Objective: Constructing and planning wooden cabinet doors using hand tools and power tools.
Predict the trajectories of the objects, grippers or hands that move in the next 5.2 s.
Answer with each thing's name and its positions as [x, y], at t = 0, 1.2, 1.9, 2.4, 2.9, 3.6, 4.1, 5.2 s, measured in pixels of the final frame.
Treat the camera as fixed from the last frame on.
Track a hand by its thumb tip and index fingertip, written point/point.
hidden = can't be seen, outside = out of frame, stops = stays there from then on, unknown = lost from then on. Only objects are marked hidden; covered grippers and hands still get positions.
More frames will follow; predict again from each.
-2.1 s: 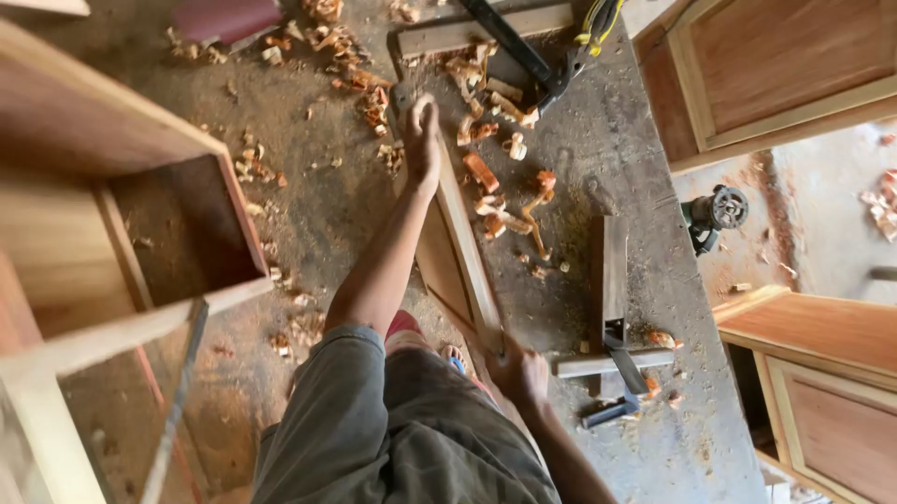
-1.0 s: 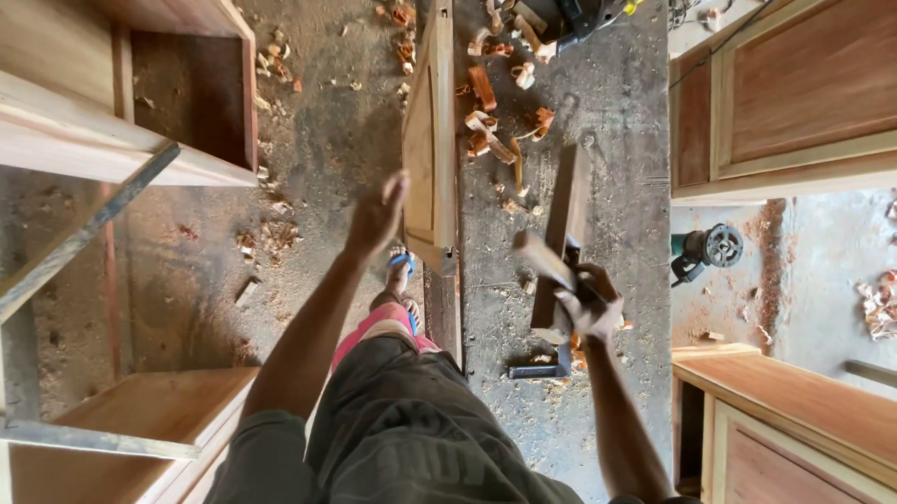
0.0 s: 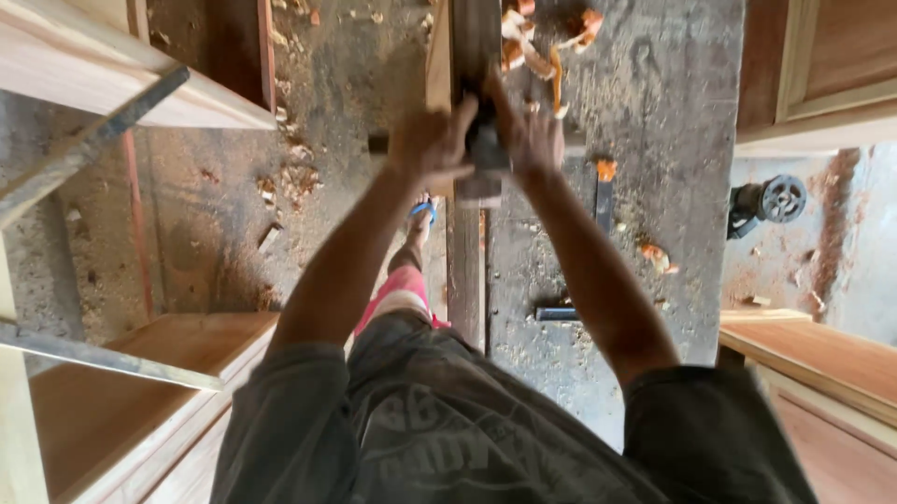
long wooden hand plane with cross handle: [478, 84] [482, 208] [475, 54] [480, 68] [479, 138] outside [479, 61] [480, 93]
left hand: [473, 154]/[462, 113] [470, 203]/[475, 154] [459, 119]/[452, 67] [458, 130]/[471, 87] [455, 222]/[473, 178] [496, 39]/outside [459, 157]/[469, 106] [463, 191]/[471, 159]
right hand: [487, 147]/[502, 69] [517, 263]/[508, 209] [482, 114]/[494, 30] [491, 116]/[491, 46] [502, 220]/[503, 162] [482, 63]/outside [500, 162]/[500, 87] [497, 191]/[506, 114]

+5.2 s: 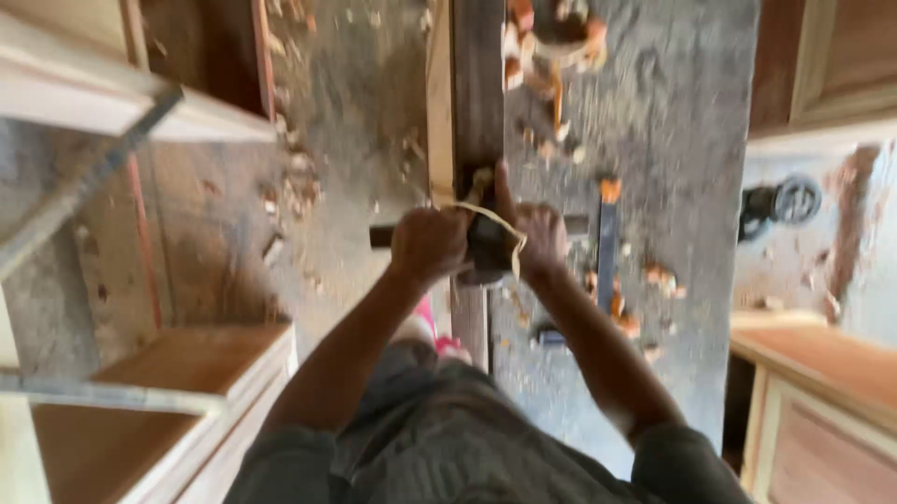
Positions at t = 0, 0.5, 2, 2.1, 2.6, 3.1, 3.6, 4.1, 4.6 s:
wooden panel cabinet door: [442, 112] [442, 112] [442, 112] [442, 112] [413, 93] [357, 100] [335, 23] outside outside
long wooden hand plane with cross handle: [481, 147] outside [695, 412] stops
metal try square with black handle: [607, 266] [607, 266] [684, 378] [751, 380] hidden hidden outside outside outside
left hand: [466, 239]/[474, 207] [504, 20]/outside [605, 358]/[649, 307] [623, 359]/[686, 323] [165, 76]/[181, 76] [97, 42]/[112, 40] [216, 38]/[209, 14] [282, 46]/[278, 54] [352, 3]/outside
right hand: [502, 233]/[508, 162] [468, 31]/outside unknown

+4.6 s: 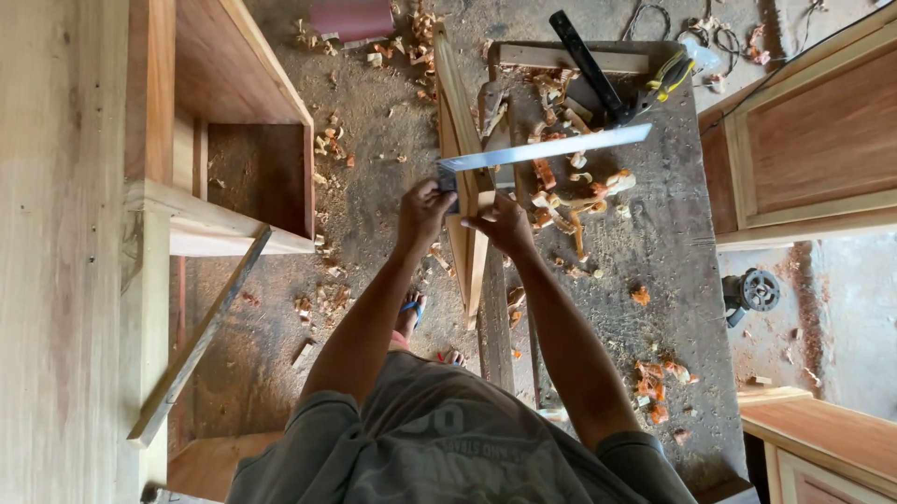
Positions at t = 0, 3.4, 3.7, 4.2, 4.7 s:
wooden panel cabinet door: [461, 175] [494, 147] [495, 193] [521, 272] [521, 261]
metal try square with black handle: [526, 153] hidden [540, 110] [562, 183] [562, 183]
right hand: [464, 221]/[482, 207] [471, 270]/[504, 236] [466, 331]/[497, 296] [500, 391]/[510, 358] [511, 376]/[522, 347]

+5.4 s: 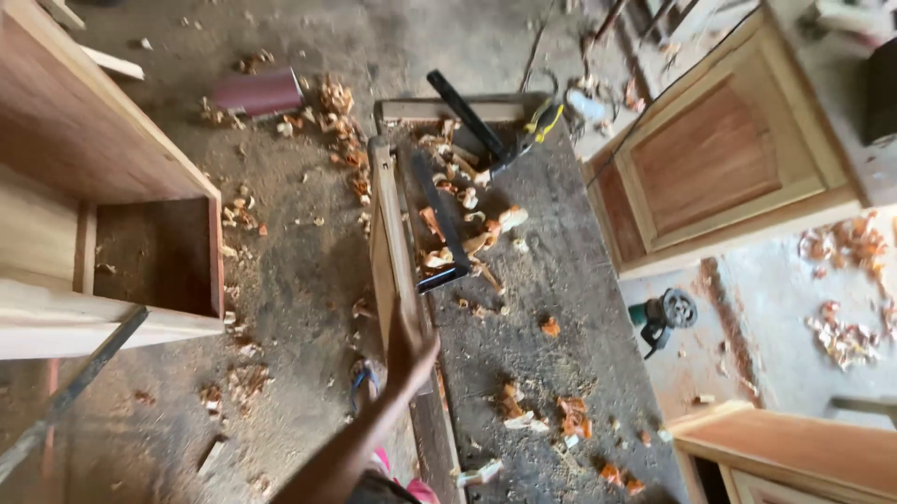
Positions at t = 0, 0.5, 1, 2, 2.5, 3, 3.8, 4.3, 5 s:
wooden panel cabinet door: [395, 266] [399, 290] [395, 289] [387, 286] stops
long wooden hand plane with cross handle: outside outside [572, 444] [430, 320] [398, 171] [432, 369] [393, 169] [420, 303] [420, 311]
left hand: [429, 331]/[391, 290] [420, 369]/[396, 333] [420, 359]/[398, 330] [432, 417]/[421, 359] [421, 214]/[387, 168] [428, 456]/[430, 407] [416, 209]/[380, 164] [425, 386]/[419, 334] [431, 391]/[418, 348]

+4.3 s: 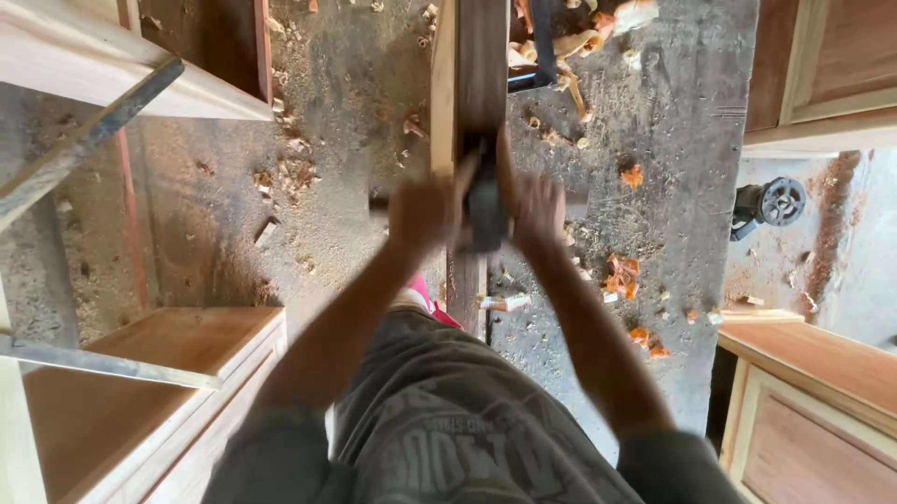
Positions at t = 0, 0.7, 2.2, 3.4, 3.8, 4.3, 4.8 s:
wooden panel cabinet door: [443, 91] [443, 91] [443, 91] [443, 91] [458, 40] [440, 28] outside
long wooden hand plane with cross handle: [482, 119] [481, 137] [478, 212] [644, 218] [627, 315] [603, 208] [603, 208]
left hand: [469, 213]/[474, 151] [474, 219]/[470, 169] [464, 283]/[469, 241] [442, 129]/[429, 132] [481, 27]/[449, 56] [470, 34]/[452, 19] outside
right hand: [502, 213]/[508, 131] [499, 222]/[506, 155] [498, 285]/[502, 215] [573, 281]/[621, 250] [563, 378]/[620, 361] [412, 190]/[473, 159] [419, 109]/[442, 90]

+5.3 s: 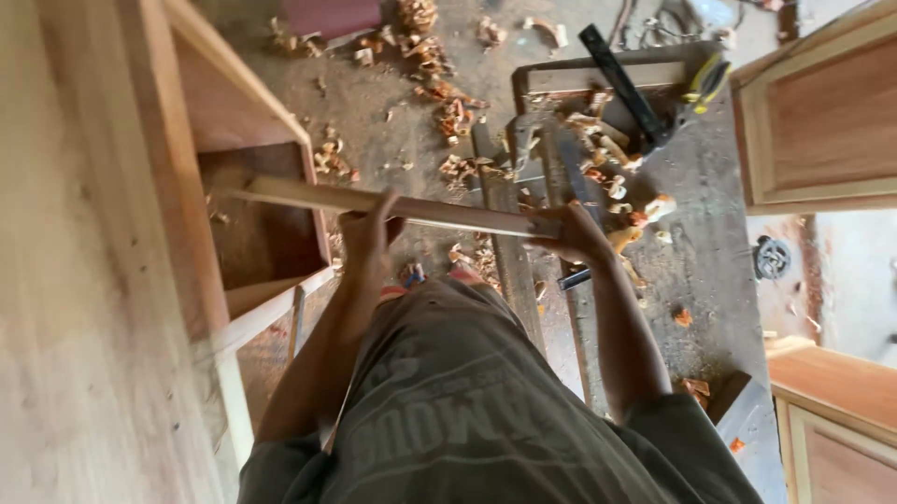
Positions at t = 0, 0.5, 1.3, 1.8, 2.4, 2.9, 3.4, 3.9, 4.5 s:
wooden panel cabinet door: [399, 210] [367, 171] [351, 162] [322, 184] [318, 177] [316, 174] [295, 183] [285, 185] [271, 174]
left hand: [397, 190]/[390, 200] [354, 145]/[352, 154] [345, 177]/[347, 171] [308, 191]/[312, 196] [286, 181]/[288, 181] [284, 177]/[285, 179] [250, 180]/[260, 190] [245, 181]/[251, 188] [244, 170]/[255, 186]
right hand: [526, 242]/[525, 216] [493, 118]/[490, 96] [371, 15]/outside [312, 35]/[276, 14] [285, 35]/[254, 4] [274, 33]/[239, 5] [241, 31]/outside [223, 22]/outside [276, 56]/[248, 17]

